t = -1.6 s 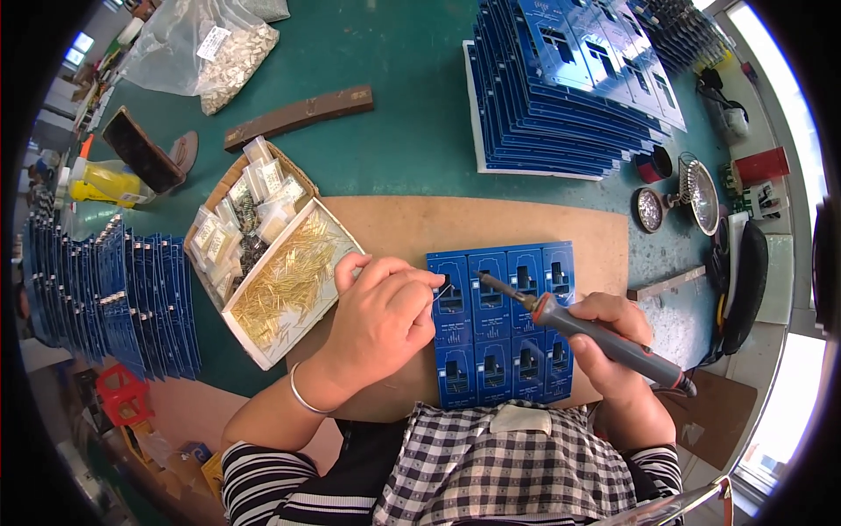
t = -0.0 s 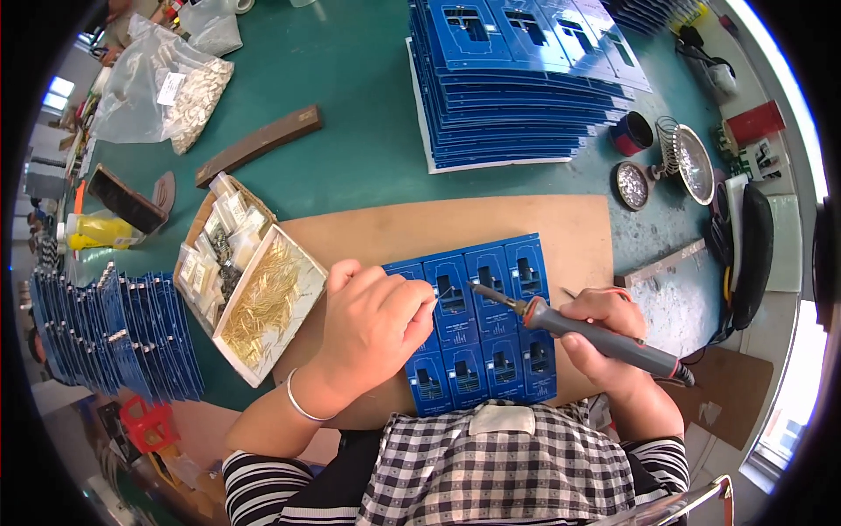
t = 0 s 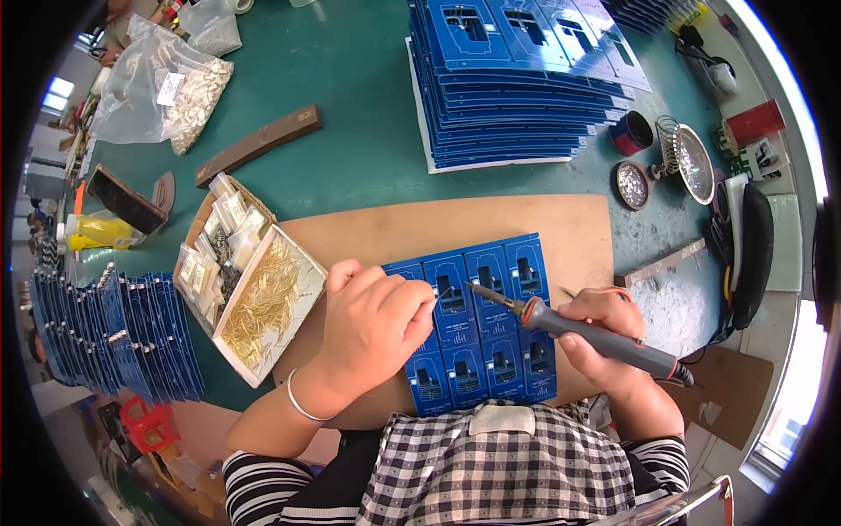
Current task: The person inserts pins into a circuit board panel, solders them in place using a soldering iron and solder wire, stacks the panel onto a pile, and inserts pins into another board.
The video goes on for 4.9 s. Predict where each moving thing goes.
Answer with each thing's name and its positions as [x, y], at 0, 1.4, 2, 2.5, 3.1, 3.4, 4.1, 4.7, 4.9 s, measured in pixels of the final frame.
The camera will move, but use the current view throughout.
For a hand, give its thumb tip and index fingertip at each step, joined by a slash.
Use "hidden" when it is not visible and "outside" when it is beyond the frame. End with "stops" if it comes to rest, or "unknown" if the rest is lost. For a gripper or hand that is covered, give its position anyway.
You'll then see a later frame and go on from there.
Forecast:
grey and orange soldering iron: [578, 331] [561, 344] [595, 337] [594, 336] [593, 334] [617, 312] [668, 309] [629, 317] [626, 317]
thin piece of solder wire: [438, 300] [439, 290] [477, 290] [481, 287] hidden hidden [508, 301] [513, 284] [511, 284]
left hand: [418, 299]/[419, 301] [419, 296]/[419, 300] [455, 291]/[458, 294] [462, 292]/[467, 289] [465, 296]/[472, 291] [470, 313]/[468, 312] [474, 310]/[476, 306] [483, 294]/[492, 291] [488, 295]/[491, 292]
right hand: [554, 341]/[565, 310] [534, 355]/[549, 326] [567, 345]/[582, 318] unknown

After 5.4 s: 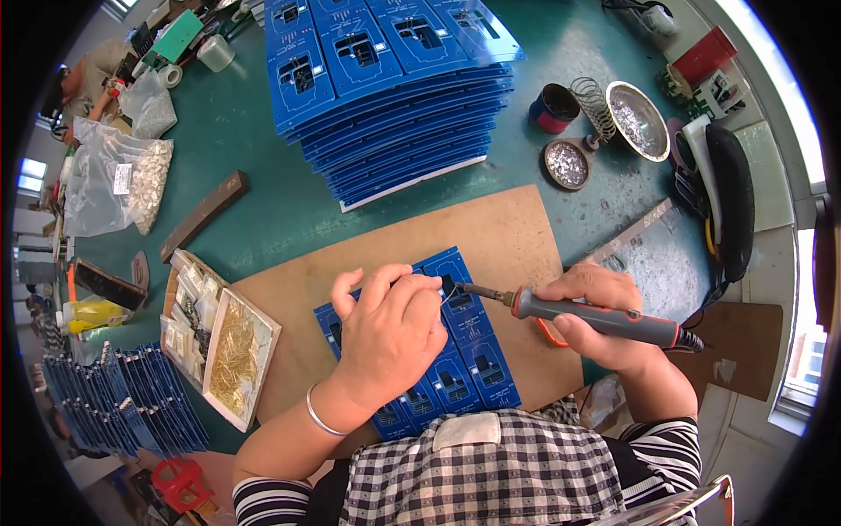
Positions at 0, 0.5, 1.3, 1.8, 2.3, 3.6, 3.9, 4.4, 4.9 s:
grey and orange soldering iron: [573, 312] [594, 322] [567, 357] [563, 353] [564, 351] [525, 369] [528, 390] [493, 385] [491, 383]
thin piece of solder wire: [448, 297] [449, 303] [451, 312] [451, 310] [442, 310] [421, 325] [353, 337] [383, 342] [387, 337]
left hand: [429, 312]/[430, 306] [428, 315]/[429, 310] [426, 315]/[433, 311] [427, 318]/[434, 309] [417, 314]/[420, 310] [399, 331]/[405, 325] [362, 338]/[357, 332] [364, 342]/[363, 339] [370, 342]/[370, 334]
right hand: [550, 326]/[545, 296] [577, 337]/[570, 304] [565, 374]/[551, 351] [563, 371]/[546, 348] [560, 371]/[549, 344] [527, 384]/[504, 366] [528, 400]/[505, 380] [499, 402]/[471, 383] [498, 400]/[469, 382]

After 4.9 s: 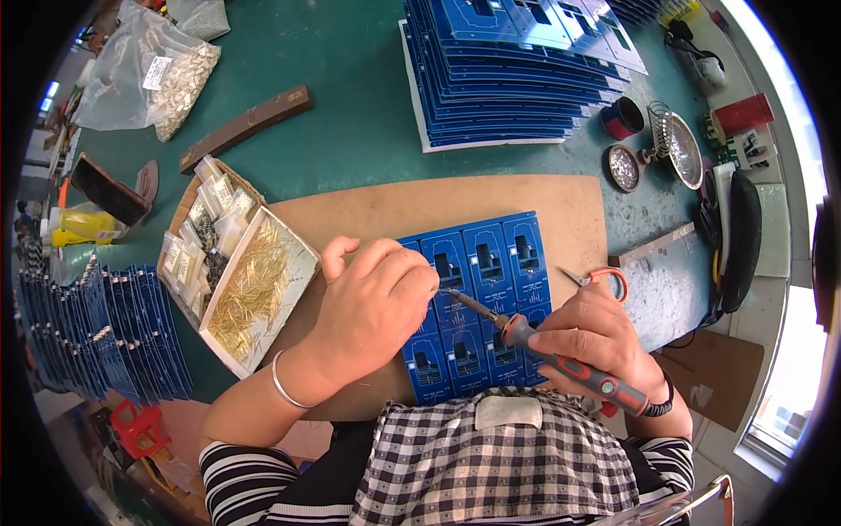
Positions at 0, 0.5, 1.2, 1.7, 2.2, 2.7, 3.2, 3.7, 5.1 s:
grey and orange soldering iron: [548, 348] [554, 355] [510, 359] [509, 359] [508, 359] [586, 358] [552, 392] [539, 391] [567, 383]
thin piece of solder wire: [443, 291] [408, 309] [406, 298] [409, 299] [401, 291] [404, 344] [426, 359] [425, 356] [453, 352]
left hand: [421, 294]/[427, 284] [386, 310]/[385, 306] [387, 300]/[382, 297] [392, 302]/[387, 295] [379, 295]/[376, 290] [386, 351]/[381, 347] [409, 367]/[406, 374] [406, 362]/[405, 370] [430, 360]/[433, 364]
right hand: [546, 368]/[534, 343] [548, 373]/[539, 348] [510, 378]/[493, 352] [510, 377]/[493, 353] [509, 381]/[491, 352] [582, 383]/[584, 347] [538, 407]/[540, 376] [522, 404]/[526, 375] [552, 395]/[552, 368]

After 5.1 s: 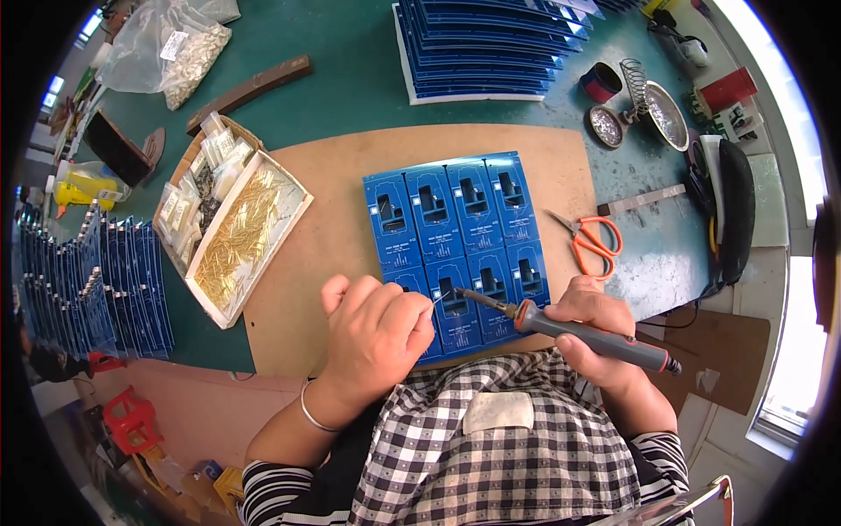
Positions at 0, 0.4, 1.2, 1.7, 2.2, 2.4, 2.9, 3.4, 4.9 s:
grey and orange soldering iron: [566, 330] [565, 330] [596, 324] [595, 324] [628, 316] [623, 315] [622, 317] [633, 343] [620, 330]
thin piece of solder wire: [440, 300] [447, 299] [474, 294] [483, 292] [506, 285] [515, 279] [519, 275] [512, 285] [505, 293]
left hand: [416, 310]/[419, 310] [428, 306]/[428, 310] [452, 304]/[459, 301] [459, 303]/[467, 298] [481, 293]/[491, 290] [491, 289]/[500, 285] [494, 285]/[505, 281] [493, 292]/[501, 287] [484, 297]/[491, 292]
right hand: [551, 345]/[548, 314] [549, 344]/[547, 314] [581, 337]/[580, 307] [579, 338]/[577, 308] [612, 325]/[610, 296] [606, 326]/[605, 296] [604, 329]/[603, 300] [616, 353]/[618, 326] [609, 344]/[604, 333]

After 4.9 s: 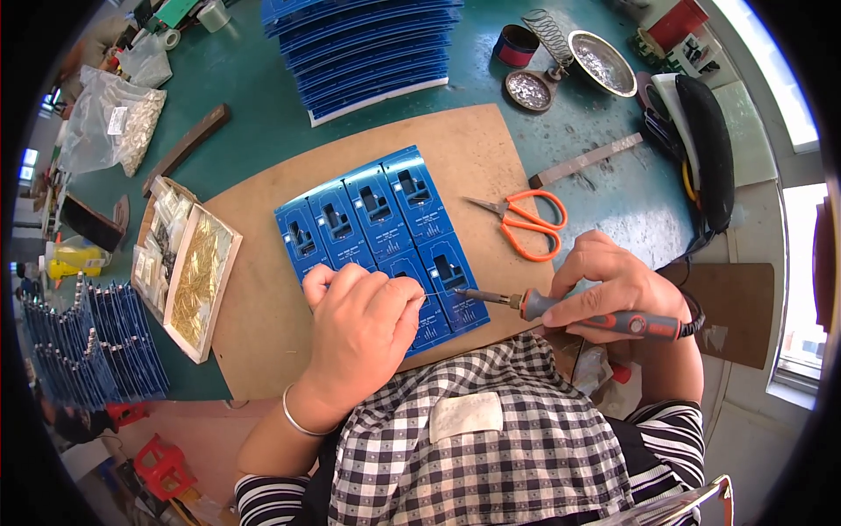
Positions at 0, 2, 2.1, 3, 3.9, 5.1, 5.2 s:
grey and orange soldering iron: [573, 314] [534, 346] [533, 347] [523, 354] [489, 365] [443, 382] [442, 380]
thin piece of solder wire: [432, 295] [407, 307] [406, 308] [409, 305] [376, 320] [339, 335] [341, 334]
left hand: [412, 301]/[415, 296] [383, 310]/[381, 309] [383, 311]/[381, 311] [395, 307]/[394, 302] [362, 323]/[358, 325] [328, 334]/[322, 337] [330, 336]/[323, 340]
right hand: [565, 330]/[551, 322] [535, 357]/[509, 352] [533, 356]/[506, 351] [525, 370]/[499, 353] [491, 379]/[459, 364] [452, 395]/[414, 379] [451, 395]/[413, 378]

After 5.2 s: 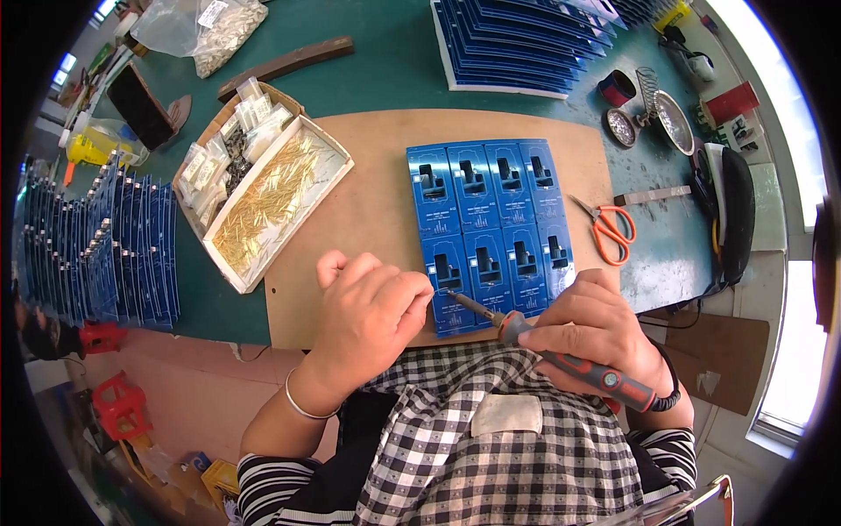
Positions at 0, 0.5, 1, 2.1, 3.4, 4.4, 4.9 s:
grey and orange soldering iron: [545, 346] [546, 346] [561, 333] [579, 311] [548, 347] [658, 277] [660, 212]
thin piece of solder wire: [440, 291] [436, 292] [418, 284] [412, 284] [375, 299] hidden hidden
left hand: [420, 292]/[420, 293] [414, 298]/[417, 295] [398, 288]/[397, 289] [396, 291]/[392, 289] [360, 294]/[347, 264] [378, 298]/[368, 298] [248, 198]/[251, 187]
right hand: [542, 364]/[526, 339] [543, 364]/[524, 339] [551, 356]/[537, 325] [573, 342]/[551, 304] [543, 357]/[534, 340] [655, 299]/[659, 264] [677, 241]/[671, 222]

